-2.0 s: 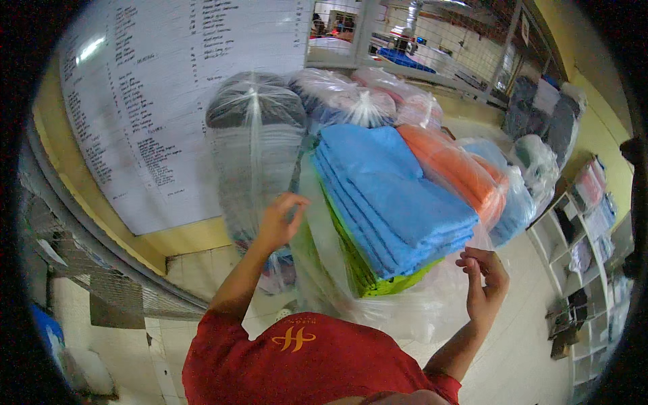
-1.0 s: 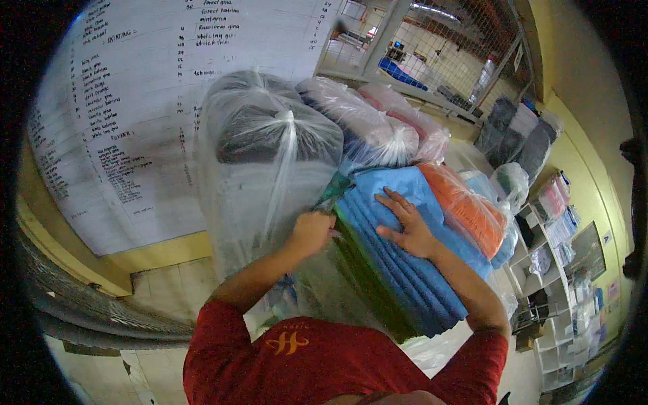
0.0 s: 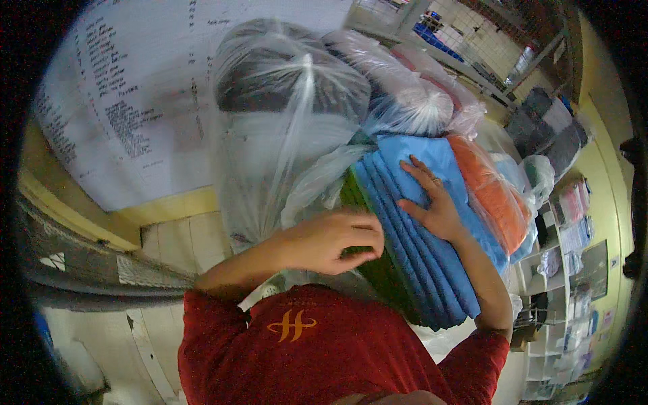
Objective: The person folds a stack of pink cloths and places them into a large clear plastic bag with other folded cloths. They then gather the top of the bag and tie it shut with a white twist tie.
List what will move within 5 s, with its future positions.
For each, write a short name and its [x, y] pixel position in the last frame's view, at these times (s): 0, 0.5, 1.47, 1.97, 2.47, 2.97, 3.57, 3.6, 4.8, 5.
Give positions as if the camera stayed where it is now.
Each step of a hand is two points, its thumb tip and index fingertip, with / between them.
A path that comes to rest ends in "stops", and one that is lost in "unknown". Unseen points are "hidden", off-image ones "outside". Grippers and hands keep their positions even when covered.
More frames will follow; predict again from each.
large clear plastic bag: [364, 273] [375, 269] [374, 267] [391, 262] [384, 235] [406, 218] [424, 231] [426, 226] [471, 227] [467, 221]
left hand: [367, 256]/[382, 245] [357, 189]/[348, 170] [351, 185]/[364, 155] [368, 146]/[376, 136] [421, 82]/[419, 77] [436, 116]/[436, 114] [474, 84]/[476, 78] [467, 78]/[468, 73] [455, 68]/[455, 66] [447, 45]/[443, 41]
right hand: [401, 204]/[405, 165] [465, 225]/[458, 190] [366, 308]/[364, 284] [499, 232]/[499, 227] [479, 195]/[481, 193] [495, 192]/[499, 184] [536, 232]/[553, 220] [534, 241]/[549, 229] [588, 330]/[582, 335] [603, 304]/[601, 303]

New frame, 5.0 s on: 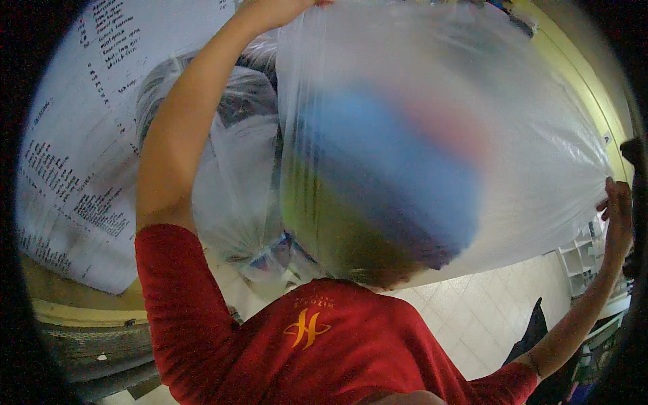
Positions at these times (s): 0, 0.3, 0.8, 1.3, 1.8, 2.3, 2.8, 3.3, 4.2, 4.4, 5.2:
large clear plastic bag: [415, 157] [404, 162] [403, 227] [398, 209] [398, 209] [398, 209] [422, 233] [421, 254] [442, 234] [442, 234] [412, 207]
left hand: [317, 0]/outside [332, 3]/outside [330, 180]/[352, 166] [359, 122]/[359, 110] [377, 126]/[376, 117] [397, 139]/[402, 126] [465, 236]/[472, 219] [450, 245]/[462, 214] [440, 251]/[455, 225] [438, 251]/[454, 228] [418, 202]/[418, 185]
right hand: [610, 188]/[607, 186] [615, 179]/[620, 155] [477, 331]/[472, 295] [418, 241]/[424, 200] [414, 248]/[425, 204] [457, 268]/[468, 252] [465, 282]/[487, 247] [461, 259]/[458, 240] [463, 197]/[461, 177] [468, 207]/[470, 189] [472, 52]/[470, 52]

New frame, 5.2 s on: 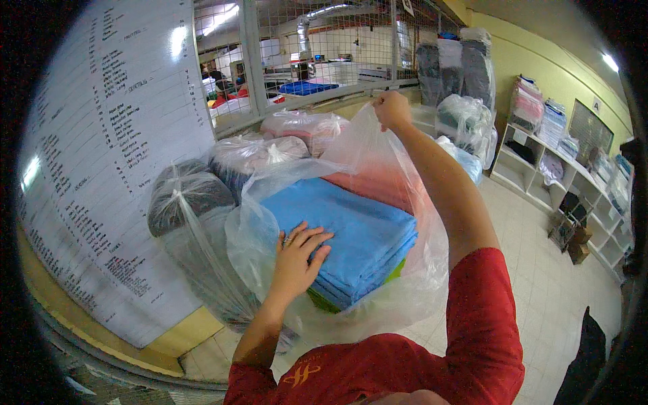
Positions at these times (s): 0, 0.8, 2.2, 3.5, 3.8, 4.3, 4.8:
large clear plastic bag: [344, 258] [331, 232] [621, 231] hidden hidden hidden hidden
left hand: [328, 250]/[330, 237] [250, 118]/[251, 108] [618, 226]/[619, 214] [594, 286]/[592, 284] [602, 280]/[599, 280] unknown
right hand: [374, 106]/[377, 106] [390, 166]/[375, 144] [570, 318]/[565, 303] [601, 323]/[601, 326] [612, 293]/[611, 295] [604, 330]/[601, 333] unknown

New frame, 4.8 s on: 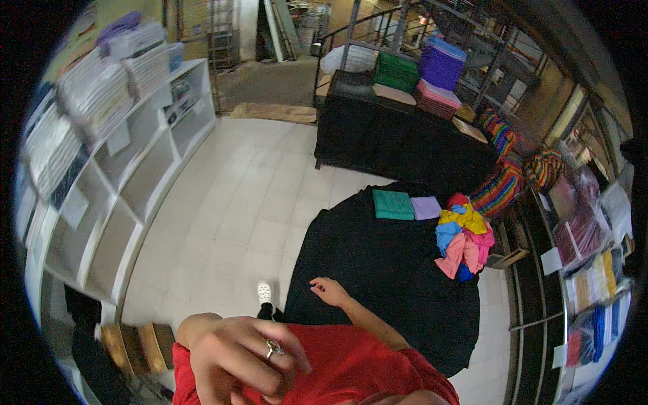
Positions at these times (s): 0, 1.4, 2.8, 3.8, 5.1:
stack of folded pink cloths: [438, 95] [438, 95] [433, 72] [416, 67] [354, 75]
left hand: outside [326, 110]/[326, 111] [408, 83]/[409, 90] [400, 76]/[399, 79] [333, 83]/[334, 91]
right hand: [314, 290]/[314, 285] [361, 139]/[362, 141] [425, 85]/[423, 95] [435, 92]/[433, 97] [377, 95]/[382, 107]

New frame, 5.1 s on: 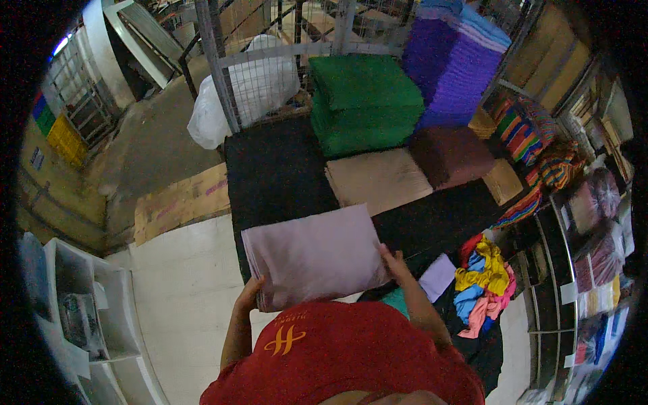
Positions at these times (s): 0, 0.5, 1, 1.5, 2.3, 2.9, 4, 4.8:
stack of folded pink cloths: [315, 257] [318, 265] [341, 292] outside hidden hidden hidden hidden
left hand: [263, 275]/[272, 273] [260, 254]/[264, 258] [272, 246]/[269, 243] outside/[394, 399] unknown
right hand: [380, 247]/[389, 248] [360, 286]/[358, 295] [362, 306]/[364, 295] outside unknown

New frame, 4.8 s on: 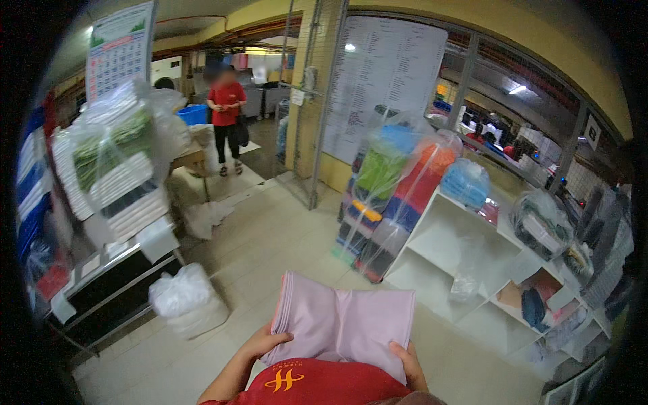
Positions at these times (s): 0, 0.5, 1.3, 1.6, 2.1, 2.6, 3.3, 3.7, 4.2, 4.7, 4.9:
stack of folded pink cloths: [342, 325] [348, 213] [359, 113] [374, 108] [405, 115] [413, 131] [426, 155] [415, 138] [411, 138] [414, 144] [408, 127]
left hand: [293, 336]/[292, 320] [322, 210]/[319, 209] [343, 104]/[345, 108] [368, 92]/[371, 98] [411, 101]/[415, 107] [424, 122]/[426, 128] [421, 134]/[423, 137] [415, 129]/[419, 133] [414, 125]/[419, 126] [419, 120]/[422, 123] [420, 130]/[425, 134]
right hand: [395, 342]/[393, 334] [383, 225]/[381, 231] [374, 118]/[382, 127] [392, 110]/[397, 119] [411, 109]/[414, 112] [408, 125]/[415, 134] [409, 139]/[414, 147] [410, 144]/[420, 145] [414, 148]/[416, 152] [400, 110]/[406, 108] [386, 115]/[393, 112]

